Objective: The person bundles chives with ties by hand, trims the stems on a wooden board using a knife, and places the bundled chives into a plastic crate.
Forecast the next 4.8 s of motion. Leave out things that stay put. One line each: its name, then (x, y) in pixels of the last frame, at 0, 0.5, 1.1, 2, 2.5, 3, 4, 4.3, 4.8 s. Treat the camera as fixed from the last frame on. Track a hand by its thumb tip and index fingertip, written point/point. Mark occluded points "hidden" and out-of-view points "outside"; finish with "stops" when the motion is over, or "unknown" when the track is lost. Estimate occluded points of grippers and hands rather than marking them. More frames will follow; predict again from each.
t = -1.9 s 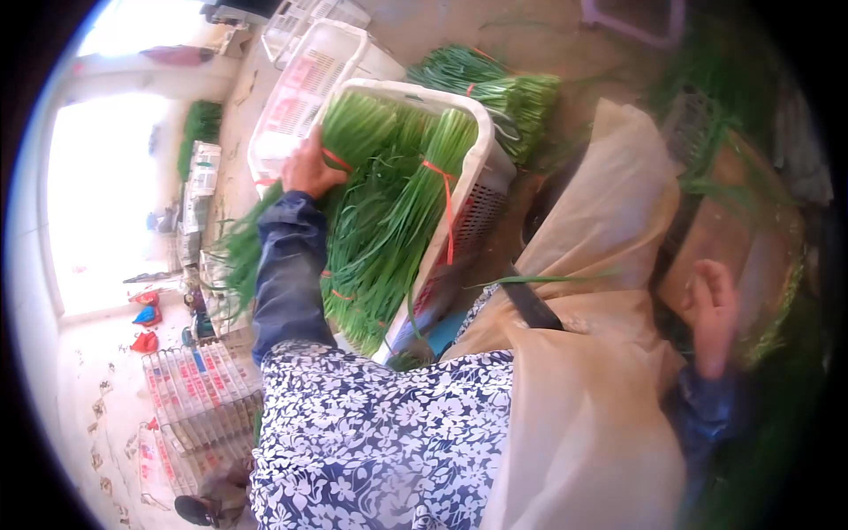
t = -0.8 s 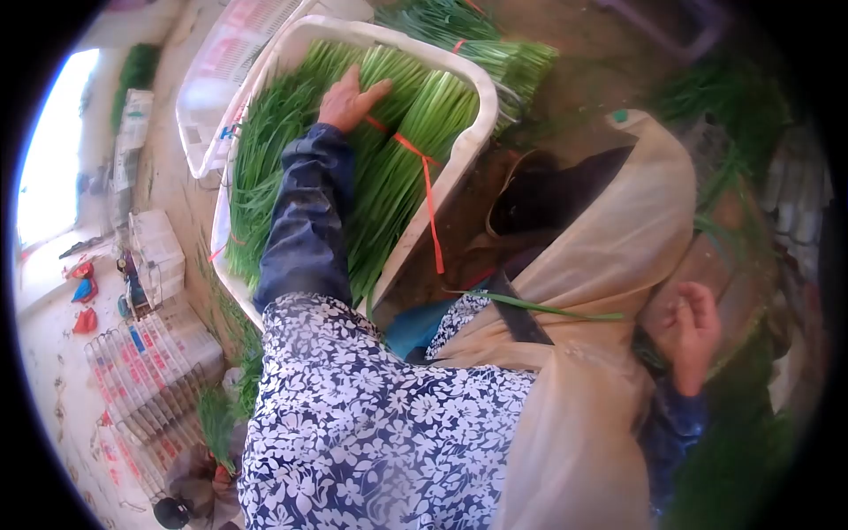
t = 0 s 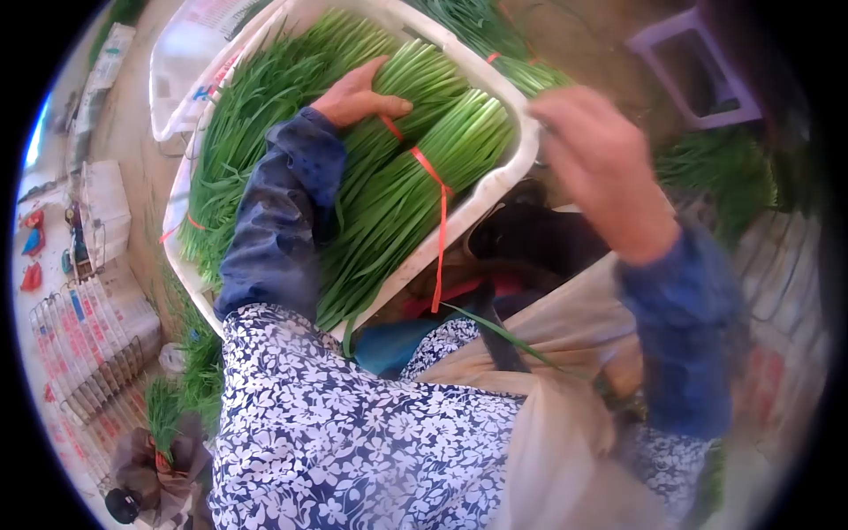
chive bundle with red tie: (363, 148) (375, 164) (373, 157) (341, 154) (344, 156) (344, 155) (350, 149) stops
left hand: (404, 107)/(399, 62) (418, 106)/(410, 68) (412, 106)/(396, 64) (387, 158)/(384, 150) (384, 160)/(378, 159) (372, 163)/(371, 165) (491, 292)/(493, 289) (438, 117)/(453, 74) (442, 113)/(437, 113)
right hand: (554, 132)/(538, 112) (458, 107)/(454, 104) (472, 69)/(471, 65) (452, 104)/(442, 98) (449, 103)/(448, 101) (445, 104)/(447, 103) (746, 207)/(747, 202) (683, 221)/(680, 196) (676, 219)/(675, 205)

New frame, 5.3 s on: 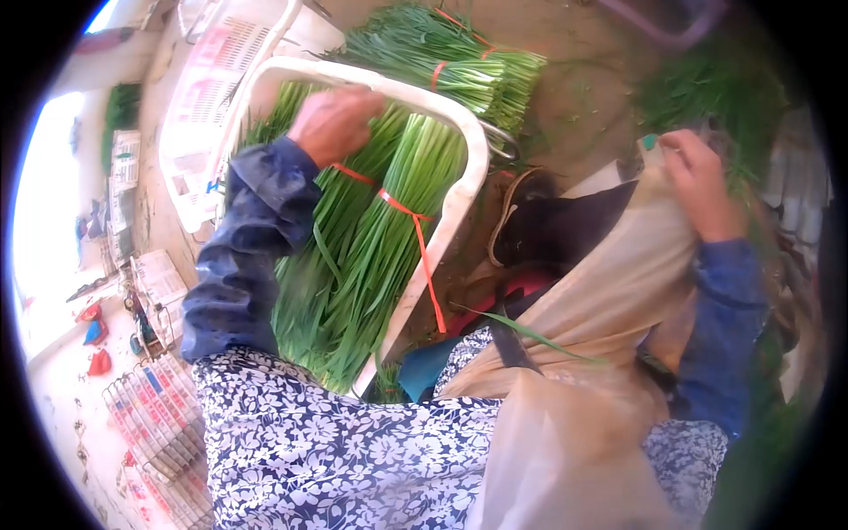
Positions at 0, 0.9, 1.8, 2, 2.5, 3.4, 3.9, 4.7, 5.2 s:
chive bundle with red tie: (334, 199) (341, 203) (336, 211) (329, 211) (345, 216) (329, 173) (307, 154) hidden hidden
chive bundle with red tie: hidden hidden hidden hidden hidden (757, 403) (757, 403) (755, 370) (752, 424)
left hand: (358, 112)/(366, 104) (384, 124)/(381, 122) (368, 200)/(331, 163) (367, 200)/(327, 163) (366, 239)/(325, 187) (351, 171)/(319, 141) (329, 137)/(312, 98) (477, 172)/(456, 120) (754, 362)/(759, 290)
right hand: (669, 151)/(666, 140) (676, 153)/(675, 146) (592, 122)/(574, 96) (375, 124)/(360, 116) (358, 153)/(363, 148) (717, 278)/(731, 267) (710, 426)/(710, 425) (741, 349)/(758, 364) (733, 417)/(751, 409)

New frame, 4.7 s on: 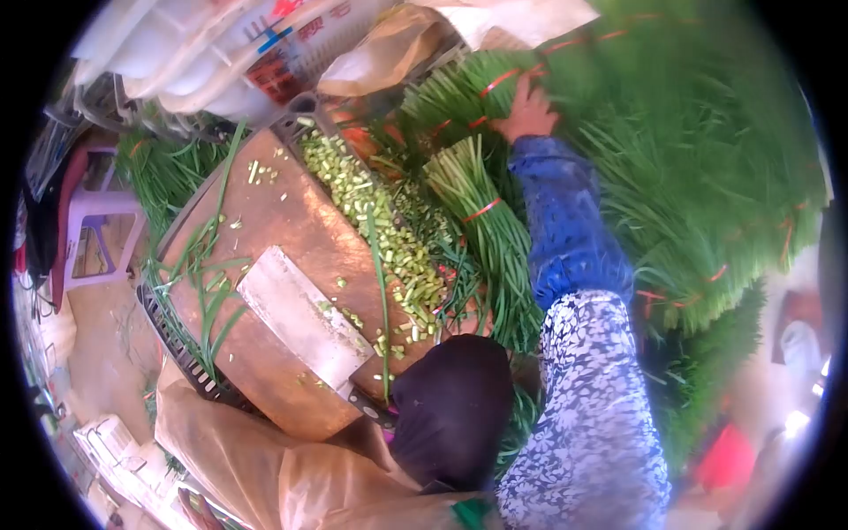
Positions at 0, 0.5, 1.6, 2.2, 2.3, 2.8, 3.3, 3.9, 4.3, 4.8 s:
chive bundle with red tie: (519, 106) (569, 229) (223, 421) (216, 377) (219, 377) (211, 377) (206, 379) (216, 366) (237, 363) (169, 404)
steel cleaver: (307, 321) (307, 321) (320, 263) (337, 335) (322, 343) (292, 321) (273, 270) (326, 263) (290, 282) (308, 232)
left hand: (199, 494)/(178, 488) (197, 492)/(164, 410) (218, 445)/(226, 348) (286, 364)/(228, 303) (289, 362)/(231, 299) (285, 347)/(250, 312) (280, 337)/(253, 311) (276, 361)/(232, 297) (277, 360)/(241, 303) (170, 439)/(102, 353)
right hand: (494, 121)/(528, 81) (575, 209)/(582, 140) (356, 354)/(360, 317) (381, 420)/(394, 407) (368, 422)/(379, 412) (336, 391)/(350, 384) (330, 349)/(333, 333) (361, 337)/(379, 326) (310, 332)/(320, 323) (372, 304)/(350, 270)

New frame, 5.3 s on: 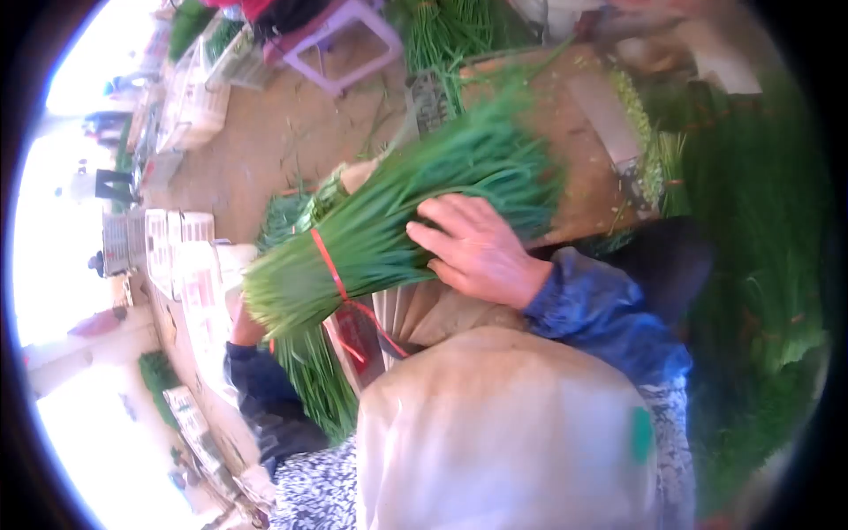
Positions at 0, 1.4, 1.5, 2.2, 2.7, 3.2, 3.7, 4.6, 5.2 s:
chive bundle with red tie: (391, 225) (431, 238) (428, 225) (407, 241) (397, 252) (398, 251) (398, 242) (411, 240) (401, 250)
left hand: (267, 285)/(253, 257) (415, 243)/(394, 176) (405, 229)/(386, 162) (388, 233)/(343, 178) (381, 243)/(333, 179) (380, 243)/(335, 180) (383, 245)/(338, 180) (388, 241)/(343, 178) unknown
right hand: (442, 258)/(414, 226) (462, 309)/(445, 272) (435, 296)/(423, 248) (442, 276)/(436, 233) (438, 246)/(440, 232) (427, 234)/(423, 222) (419, 247)/(421, 236) (596, 151)/(574, 120) (427, 262)/(422, 238)

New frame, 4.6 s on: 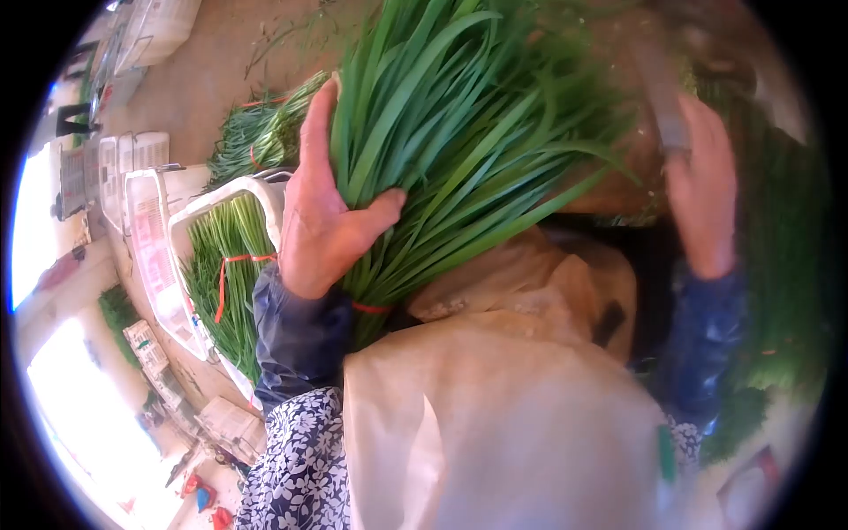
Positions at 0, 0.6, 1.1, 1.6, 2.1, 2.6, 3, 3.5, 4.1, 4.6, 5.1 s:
chive bundle with red tie: (421, 192) (400, 203) (385, 211) (381, 215) (373, 177) (404, 194) (407, 184) (440, 210) (444, 213) (443, 210) (496, 181)
right hand: (685, 141)/(675, 95) (442, 230)/(438, 192) (428, 197)/(427, 176) (425, 205)/(420, 185) (376, 233)/(378, 229) (460, 338)/(462, 335) (429, 225)/(435, 147) (474, 275)/(472, 198) (465, 288)/(471, 211) (483, 294)/(497, 207) (523, 197)/(519, 130)

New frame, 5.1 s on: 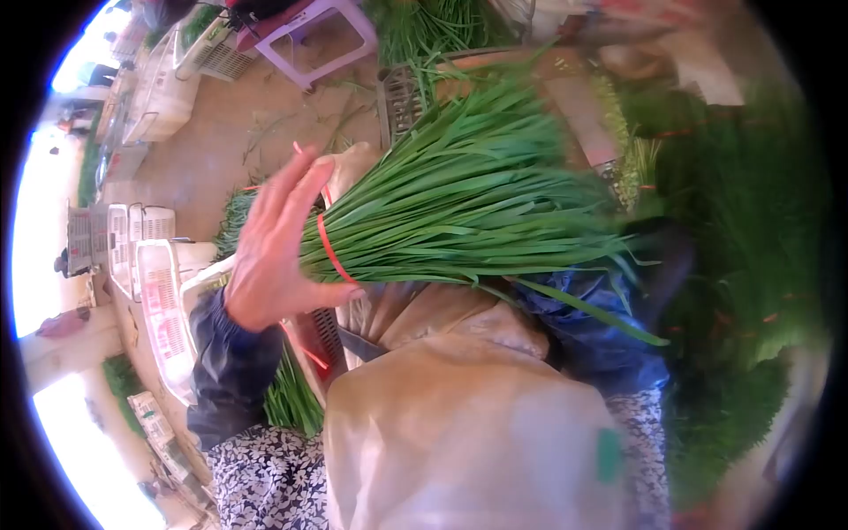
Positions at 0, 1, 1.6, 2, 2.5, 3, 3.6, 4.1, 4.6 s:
chive bundle with red tie: (424, 219) (376, 258) (384, 229) (399, 157) (383, 157) (383, 160) (385, 170) (402, 179) (403, 181)
left hand: (341, 283)/(332, 166) (334, 293)/(370, 263) (320, 294)/(310, 233) (317, 143)/(356, 94) (317, 158)/(348, 108) (330, 154)/(350, 122) (331, 172)/(346, 128) (359, 196)/(372, 130) (373, 192)/(388, 137)
right hand: (454, 230)/(441, 182) (411, 204)/(413, 184) (402, 248)/(391, 159) (508, 174)/(499, 145) (450, 177)/(466, 172) (445, 165)/(457, 160) (572, 146)/(579, 151) (336, 92)/(355, 88) (336, 99)/(331, 86)

